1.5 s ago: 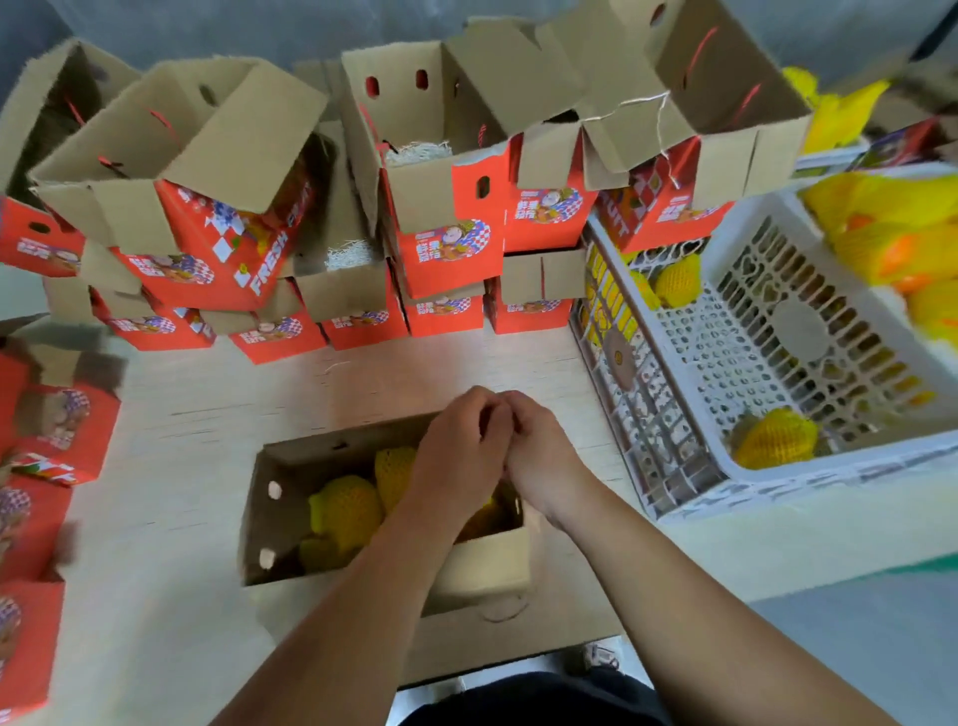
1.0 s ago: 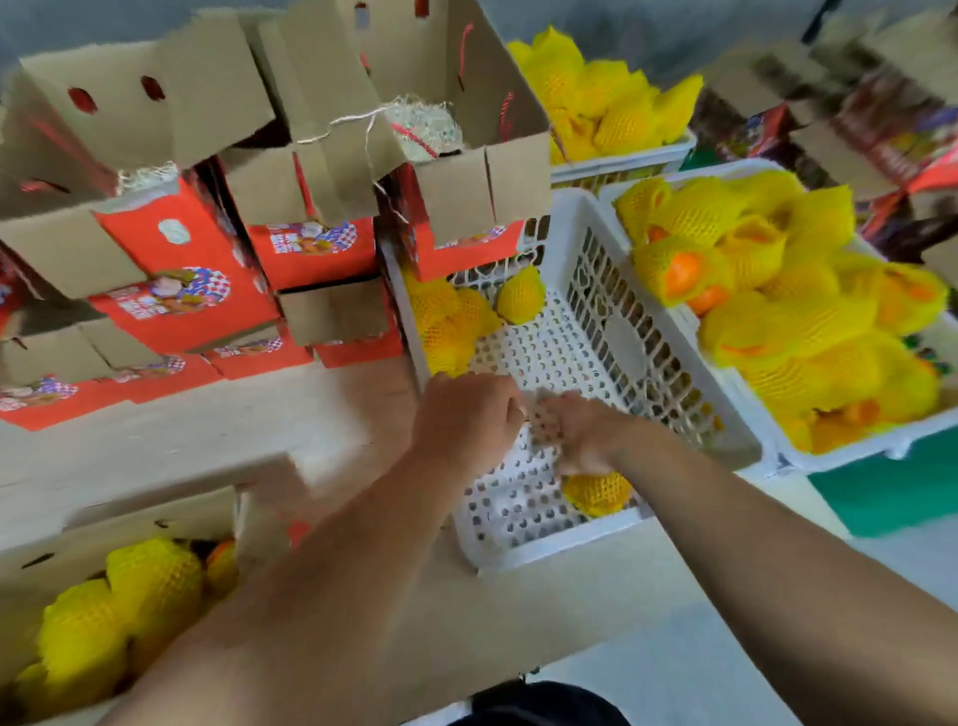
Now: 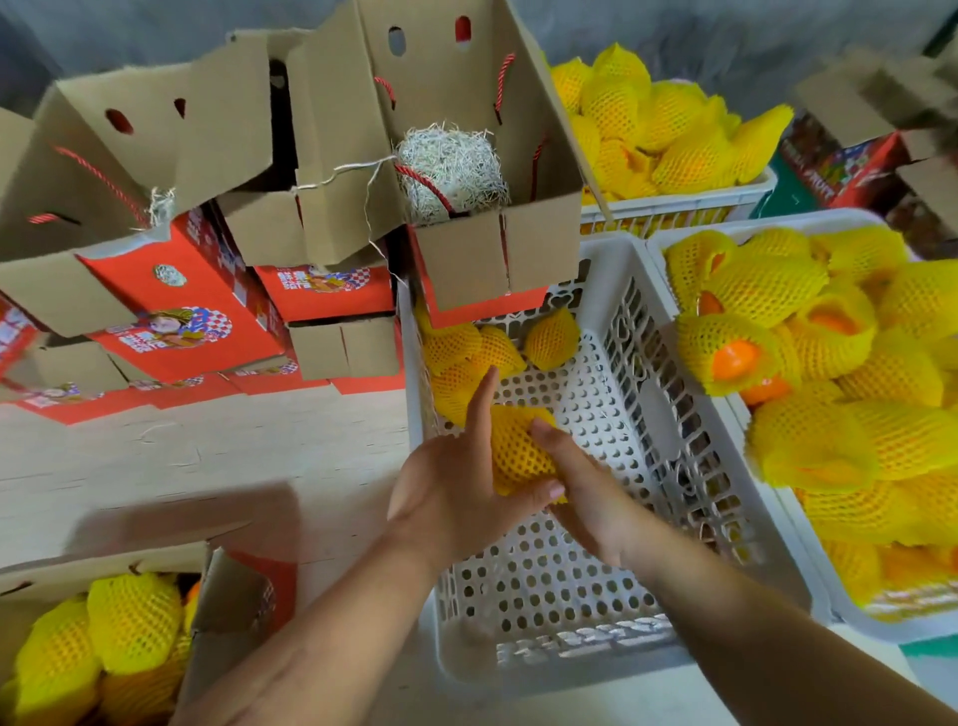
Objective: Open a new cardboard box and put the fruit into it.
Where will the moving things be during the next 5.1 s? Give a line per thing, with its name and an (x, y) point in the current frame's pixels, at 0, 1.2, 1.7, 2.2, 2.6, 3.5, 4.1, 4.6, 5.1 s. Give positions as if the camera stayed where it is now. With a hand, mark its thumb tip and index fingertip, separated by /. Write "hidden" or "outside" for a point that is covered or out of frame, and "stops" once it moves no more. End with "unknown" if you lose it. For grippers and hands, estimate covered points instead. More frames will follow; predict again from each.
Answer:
red cardboard fruit box: (127, 636) (127, 636) (127, 636) (127, 636) (127, 636) (127, 636) (115, 658) (120, 652) (96, 645)
fruit in yellow foam net: (518, 446) (494, 457) (14, 669) outside outside outside outside outside hidden
fruit in yellow foam net: (551, 338) (576, 434) (191, 568) (180, 600) (156, 595) (192, 603) stops
left hand: (560, 476)/(494, 362) (538, 474)/(499, 420) (119, 618)/(124, 562) outside outside (38, 678)/(45, 613) outside outside outside
right hand: (533, 419)/(503, 425) (540, 413)/(546, 423) (118, 641)/(174, 529) (132, 647)/(168, 590) (56, 625)/(128, 579) outside outside/(14, 634) outside outside

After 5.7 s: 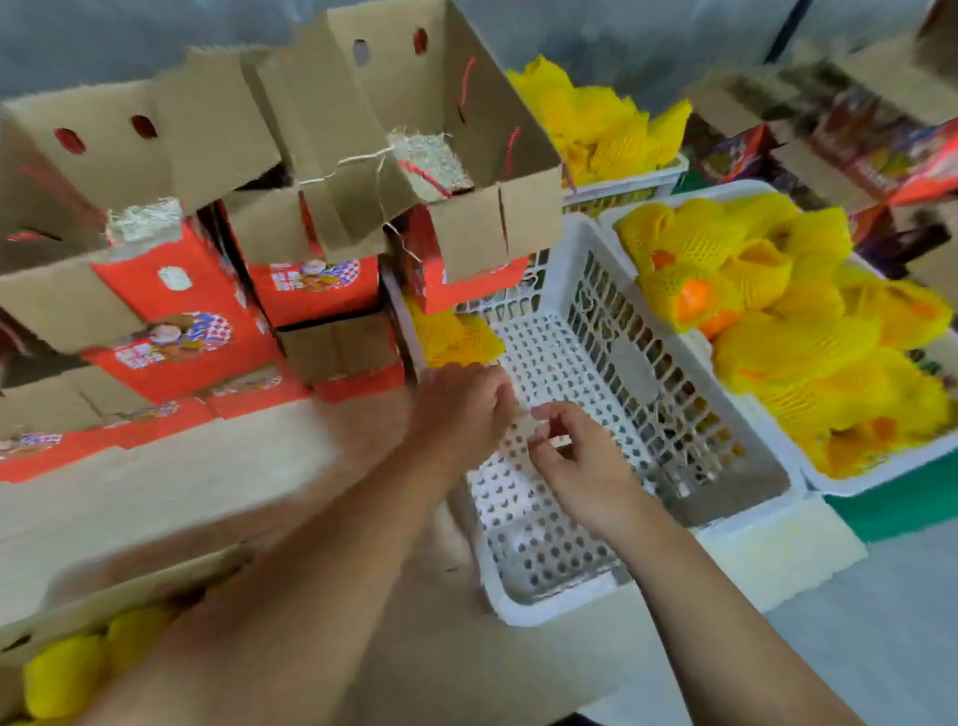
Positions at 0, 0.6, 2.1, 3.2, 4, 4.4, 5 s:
fruit in yellow foam net: hidden (465, 366) (500, 400) (203, 552) outside outside outside
fruit in yellow foam net: hidden (431, 341) (618, 469) (306, 518) (223, 676) (150, 701) hidden
left hand: (507, 392)/(508, 398) (489, 396)/(477, 409) (513, 420)/(485, 376) (149, 556)/(192, 494) outside/(121, 686) outside (381, 503)/(388, 496)
right hand: (536, 433)/(530, 417) (409, 324)/(435, 307) (579, 456)/(589, 402) (228, 498)/(248, 498) (182, 719)/(194, 671) outside (377, 496)/(370, 485)

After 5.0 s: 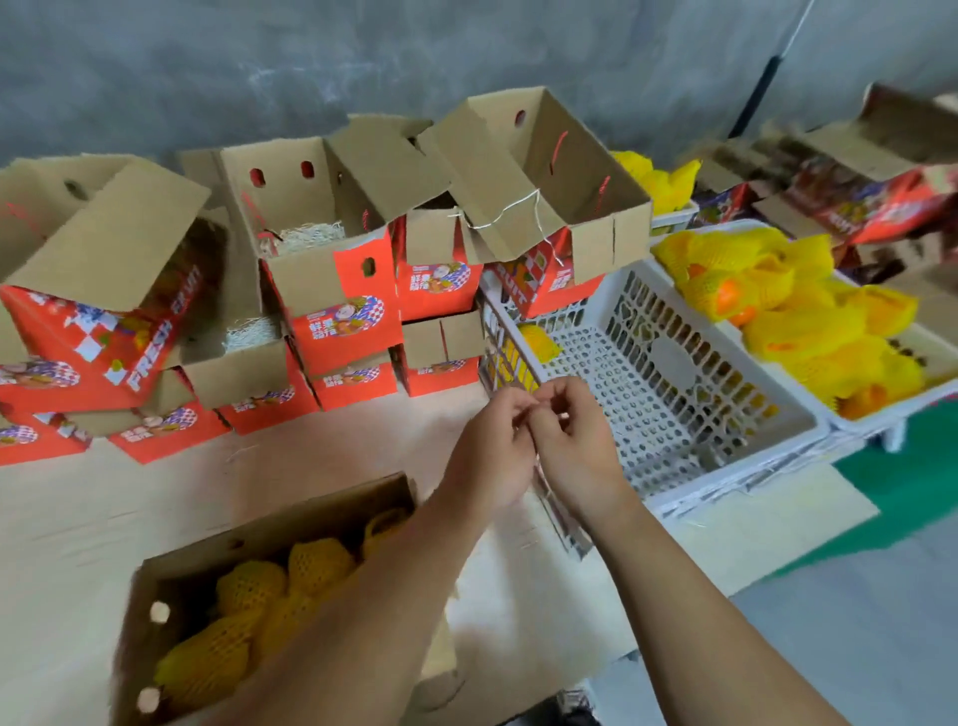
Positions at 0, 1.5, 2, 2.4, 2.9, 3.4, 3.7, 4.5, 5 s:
fruit in yellow foam net: hidden (508, 364) (544, 361) (581, 357) (580, 349) (590, 338) (519, 379) (234, 584) (191, 596)
fruit in yellow foam net: (536, 344) (536, 344) (536, 344) (536, 344) (534, 347) (614, 358) (580, 382) (278, 537) (239, 582)
left hand: (531, 421)/(539, 414) (565, 350)/(572, 356) (568, 350)/(575, 357) (600, 368)/(571, 333) (602, 359)/(566, 329) (620, 345)/(578, 302) (555, 388)/(511, 362) (192, 589)/(219, 575) (176, 548)/(178, 548)
right hand: (536, 410)/(533, 401) (534, 390)/(521, 359) unknown

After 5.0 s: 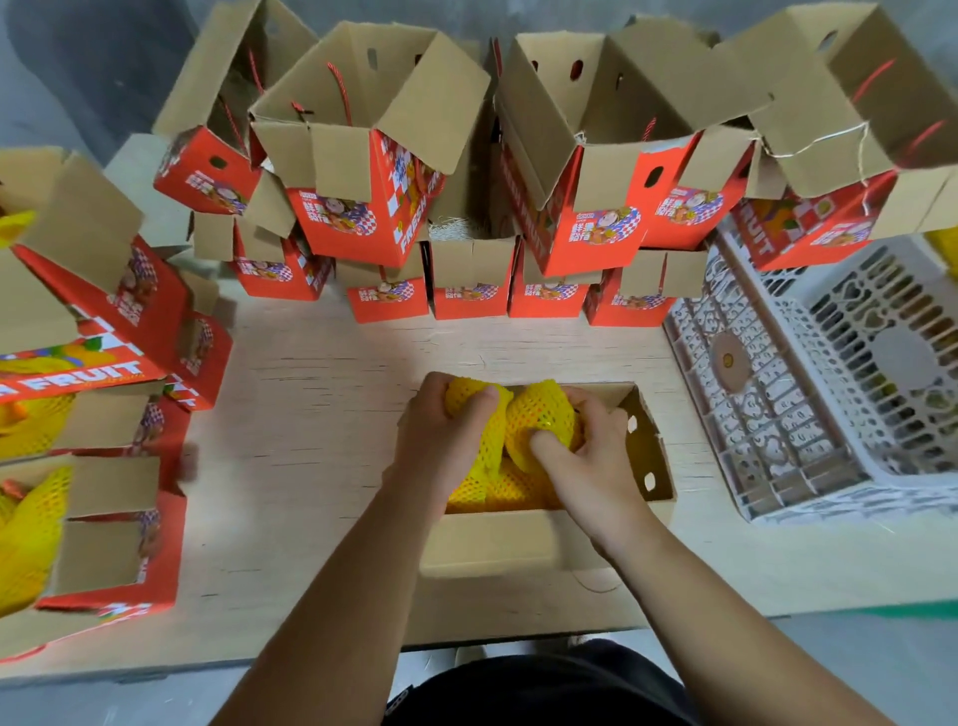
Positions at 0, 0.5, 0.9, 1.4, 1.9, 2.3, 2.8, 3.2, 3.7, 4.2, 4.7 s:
fruit in yellow foam net: (476, 427) (483, 441) (472, 454) stops
fruit in yellow foam net: (540, 424) (522, 449) (535, 447) stops
left hand: (493, 381)/(473, 385) (495, 434)/(493, 412) (543, 410)/(554, 409) (929, 372)/(942, 375) outside outside outside outside outside outside outside
right hand: (536, 438)/(547, 390) (546, 436)/(548, 427) (604, 431)/(586, 417) (926, 374)/(923, 360) outside outside outside outside outside outside outside

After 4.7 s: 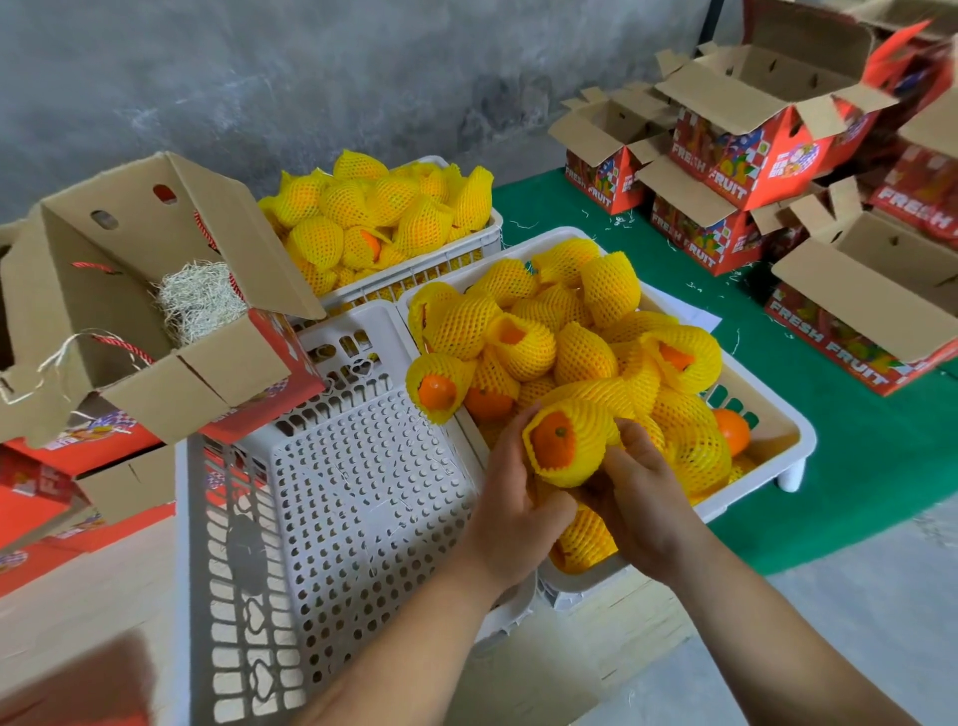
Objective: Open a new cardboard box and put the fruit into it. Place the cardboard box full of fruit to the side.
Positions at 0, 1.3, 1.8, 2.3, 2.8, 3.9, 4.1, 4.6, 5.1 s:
fruit in yellow foam net: (569, 440) (414, 474) outside outside outside outside stops
fruit in yellow foam net: (593, 397) (571, 424) (141, 616) outside outside outside outside outside outside
left hand: (566, 491)/(554, 408) (468, 426)/(472, 407) (43, 684)/(75, 604) outside outside outside outside outside outside
right hand: (579, 440)/(576, 412) (560, 395)/(554, 399) (80, 659)/(106, 603) outside outside outside outside outside outside

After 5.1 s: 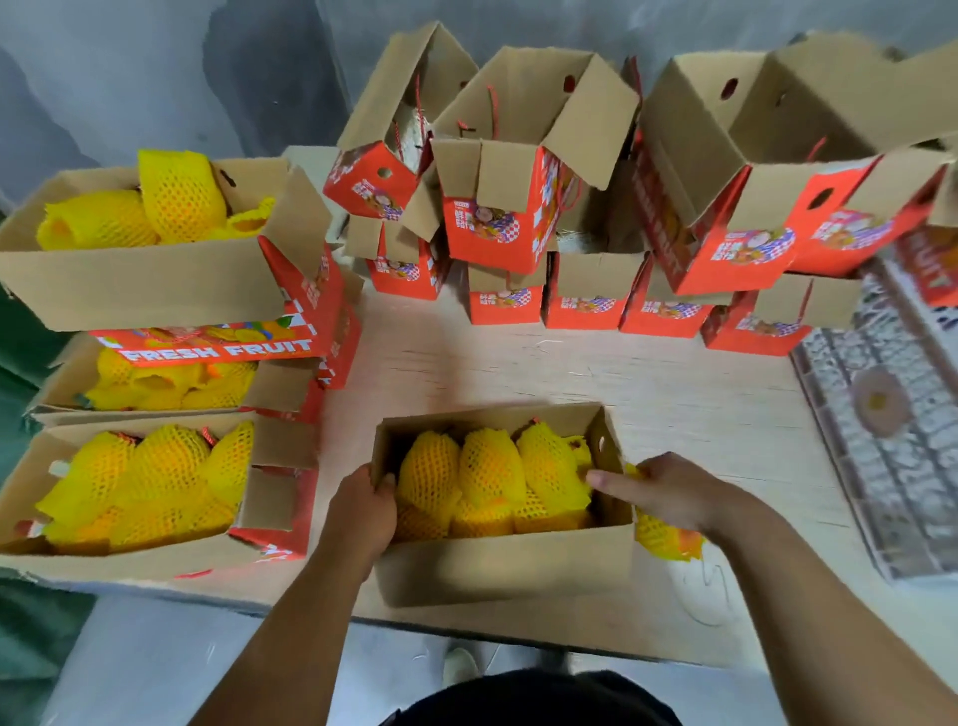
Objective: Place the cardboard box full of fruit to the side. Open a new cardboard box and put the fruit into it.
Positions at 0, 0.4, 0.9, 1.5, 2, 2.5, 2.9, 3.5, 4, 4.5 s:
red cardboard fruit box: (501, 501) (504, 464) (239, 369) (157, 419) (135, 438) (151, 377) (125, 382) (158, 365) stops
red cardboard fruit box: (524, 157) (524, 157) (524, 157) (524, 157) (524, 157) (524, 157) (524, 157) (524, 157) (533, 150) (582, 206)
fruit in yellow foam net: (666, 527) (704, 488) (460, 335) (265, 409) (242, 413) (273, 374) (279, 374) (489, 240) (452, 164) (504, 174)
left hand: (390, 468)/(390, 471) (371, 429)/(379, 424) outside outside outside outside outside (503, 249)/(482, 201) (479, 164)/(446, 124) (522, 174)/(506, 117)
right hand: (593, 471)/(644, 510) (643, 453)/(655, 472) (348, 306)/(389, 327) (128, 349)/(233, 367) (161, 342)/(221, 389) (203, 291)/(243, 334) (204, 278)/(262, 335) (520, 185)/(515, 196) (520, 204)/(505, 129) (715, 193)/(696, 227)

